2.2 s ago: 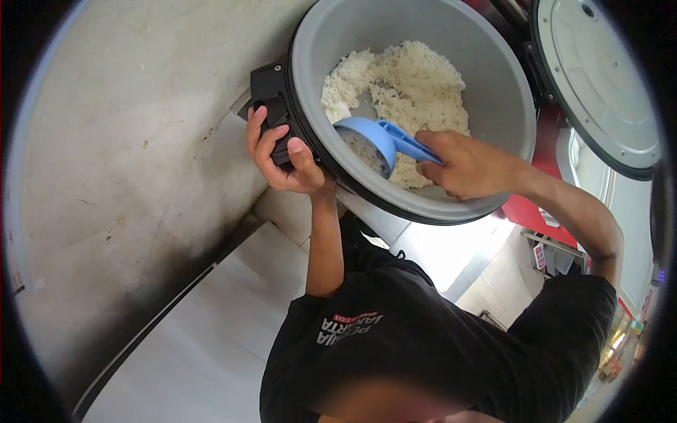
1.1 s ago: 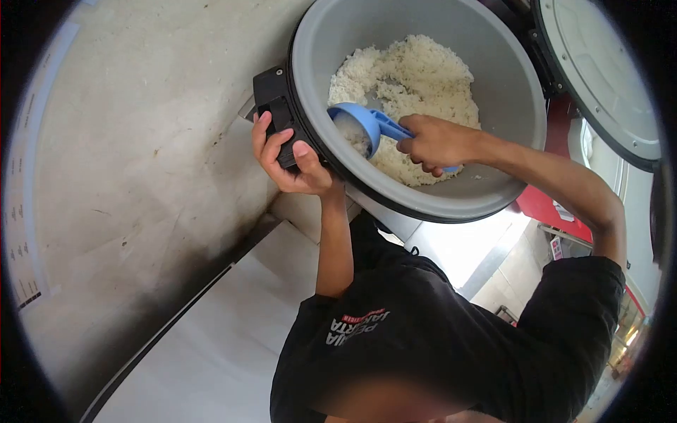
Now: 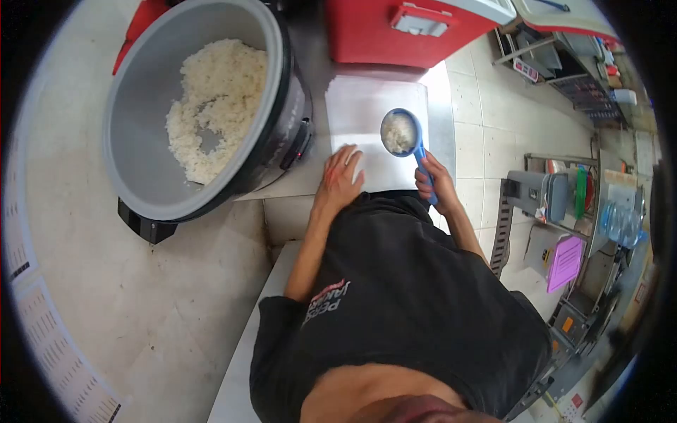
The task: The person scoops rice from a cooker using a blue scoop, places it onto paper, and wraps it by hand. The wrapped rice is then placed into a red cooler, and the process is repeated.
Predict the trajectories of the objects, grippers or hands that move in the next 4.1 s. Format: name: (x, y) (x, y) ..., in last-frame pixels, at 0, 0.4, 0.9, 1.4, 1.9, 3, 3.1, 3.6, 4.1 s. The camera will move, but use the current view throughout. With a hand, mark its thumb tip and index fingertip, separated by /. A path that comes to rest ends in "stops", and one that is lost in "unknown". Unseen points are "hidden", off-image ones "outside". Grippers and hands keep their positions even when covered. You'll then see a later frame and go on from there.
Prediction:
blue plastic rice scoop: (408, 141) (374, 136) (249, 39) (197, 126) stops
white wrapping paper sheet: (376, 129) (376, 129) (388, 155) (380, 139) (381, 141) (387, 152) (385, 148) (383, 159) (381, 161)
portion of white rice: (399, 133) (389, 135) (378, 137) (378, 137) (378, 137) hidden hidden hidden hidden
left hand: (362, 169)/(358, 149) (360, 178)/(353, 155) (359, 167)/(362, 163) (358, 145)/(355, 145) (359, 175)/(363, 154) (381, 172)/(389, 155) (387, 178)/(397, 159) (363, 141)/(376, 131) (352, 164)/(357, 161)
right hand: (424, 156)/(415, 144) (396, 158)/(391, 135) (340, 83)/(326, 28) (399, 178)/(398, 144) (419, 155)/(417, 151) (397, 125)/(404, 104) (391, 126)/(393, 106) (410, 156)/(404, 155) (406, 169)/(403, 165)

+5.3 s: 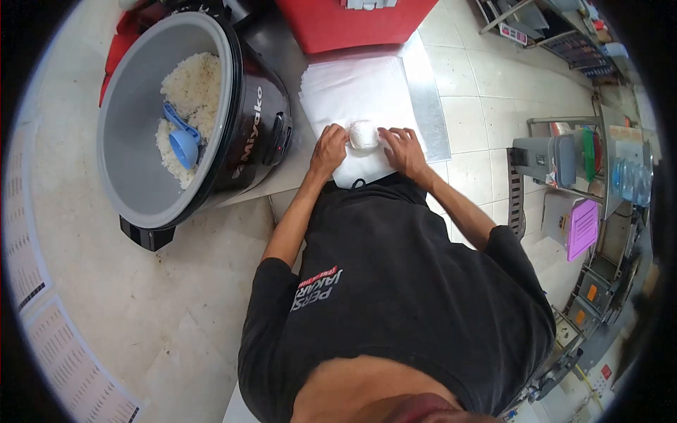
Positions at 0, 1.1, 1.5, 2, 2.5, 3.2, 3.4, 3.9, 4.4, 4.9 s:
white wrapping paper sheet: (363, 135) (379, 112) (381, 101) hidden hidden hidden hidden hidden hidden hidden
left hand: (347, 136)/(345, 134) (364, 111)/(364, 102) (390, 96)/(392, 73) (337, 89)/(339, 85) (319, 123)/(321, 118) (319, 123)/(319, 118) (316, 122)/(315, 117) (213, 235)/(196, 237) (146, 238)/(141, 227) (147, 237)/(142, 227)
right hand: (387, 147)/(380, 126) (363, 118)/(363, 104) (398, 71)/(366, 74) unknown

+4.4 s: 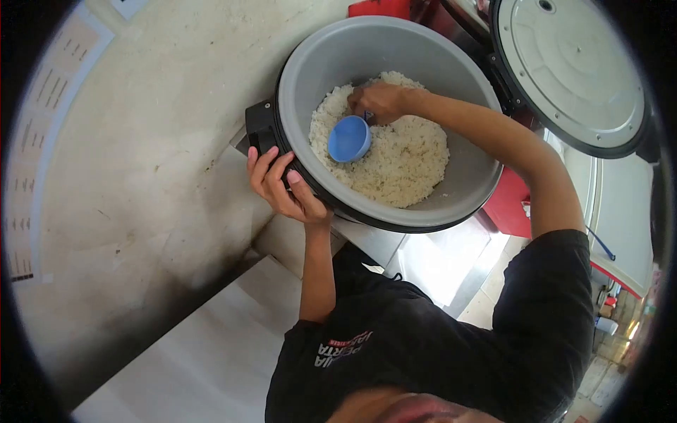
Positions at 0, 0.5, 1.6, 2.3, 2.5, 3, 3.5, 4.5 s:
blue plastic rice scoop: (351, 135) (362, 146) (344, 119) (355, 155) (375, 161) (369, 96) (337, 142) (466, 256)
portion of white rice: hidden hidden (332, 139) (332, 154) (351, 157) (344, 136) (317, 140) (478, 246)
right hand: (373, 121)/(361, 117) (388, 133)/(379, 121) (378, 126)/(375, 109) (381, 165)/(384, 163) (405, 171)/(402, 167) (399, 106)/(395, 90) (358, 151)/(360, 154) (479, 274)/(471, 266)

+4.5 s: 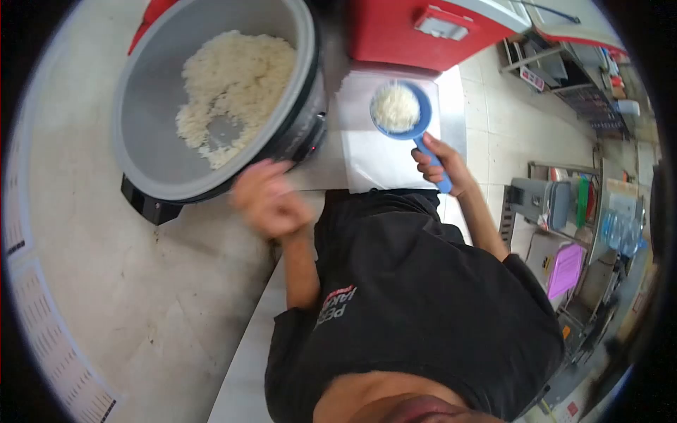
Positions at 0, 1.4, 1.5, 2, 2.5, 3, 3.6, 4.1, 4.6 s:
blue plastic rice scoop: (410, 123) (215, 111) stops
white wrapping paper sheet: (386, 143) (404, 122) (406, 127) (396, 135) (398, 150) (399, 144) (400, 154) (394, 159) (392, 153)
portion of white rice: (397, 108) (427, 150) (427, 150) (427, 150) hidden hidden hidden hidden hidden
left hand: (284, 179)/(274, 173) (379, 166)/(376, 166) (378, 161)/(376, 158) (379, 167)/(381, 146) (368, 141)/(364, 144) (403, 174)/(409, 153) (374, 148)/(381, 146) (367, 166)/(376, 159) (375, 143)/(381, 130)
right hand: (426, 134)/(413, 132) (310, 86)/(299, 55) (375, 112)/(375, 95) (432, 165)/(423, 153) (430, 152)/(428, 155) (409, 129)/(415, 108) (423, 161)/(418, 157) (416, 173)/(415, 166) (408, 155)/(407, 137)

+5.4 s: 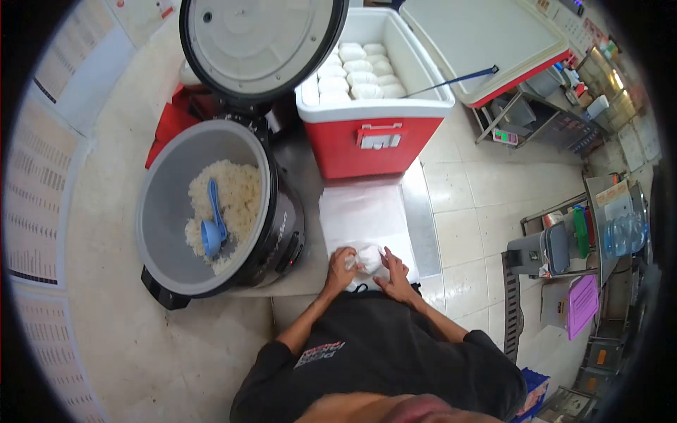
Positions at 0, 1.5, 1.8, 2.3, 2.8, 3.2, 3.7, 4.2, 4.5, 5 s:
blue plastic rice scoop: (214, 227) (214, 227) (214, 227) (214, 227) (214, 227) (210, 234) (188, 208) (228, 247) (199, 226) (216, 233)
portion of white rice: hidden hidden hidden hidden hidden hidden hidden (221, 265) (195, 235) (203, 251)
left hand: (359, 261)/(354, 251) (345, 235)/(343, 231) (347, 236)/(345, 233) (345, 233)/(344, 230) (344, 240)/(342, 235) (176, 299)/(169, 302) (163, 296)/(162, 290) stops
right hand: (375, 277)/(387, 246) (340, 18)/(350, 24) (347, 47)/(348, 48) (343, 44)/(346, 46) (356, 90)/(368, 91) (216, 203)/(209, 206) (200, 198)/(193, 193) (230, 241)/(228, 234) (210, 219)/(208, 211) (224, 219)/(212, 216)

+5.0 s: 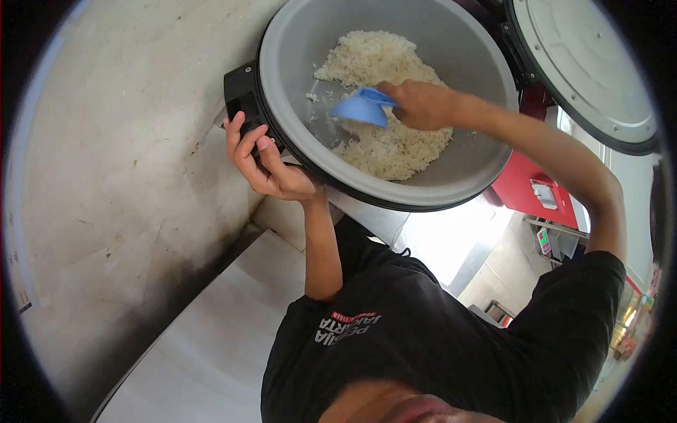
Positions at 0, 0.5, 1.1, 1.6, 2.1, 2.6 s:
blue plastic rice scoop: (365, 107) (340, 126) (401, 120) (526, 213) (463, 253) (526, 132)
portion of white rice: (325, 108) (327, 142) (374, 124) (529, 195) (471, 243) (560, 180)
left hand: (261, 134)/(265, 123) (262, 134)/(265, 125) (262, 136)/(265, 125) (263, 136)/(262, 121) (455, 246)/(463, 238) (381, 209)/(381, 209)
right hand: (398, 107)/(381, 89) (368, 127)/(363, 123) (438, 137)/(414, 136) (526, 231)/(517, 232) (472, 265)/(463, 270) (559, 200)/(549, 175)

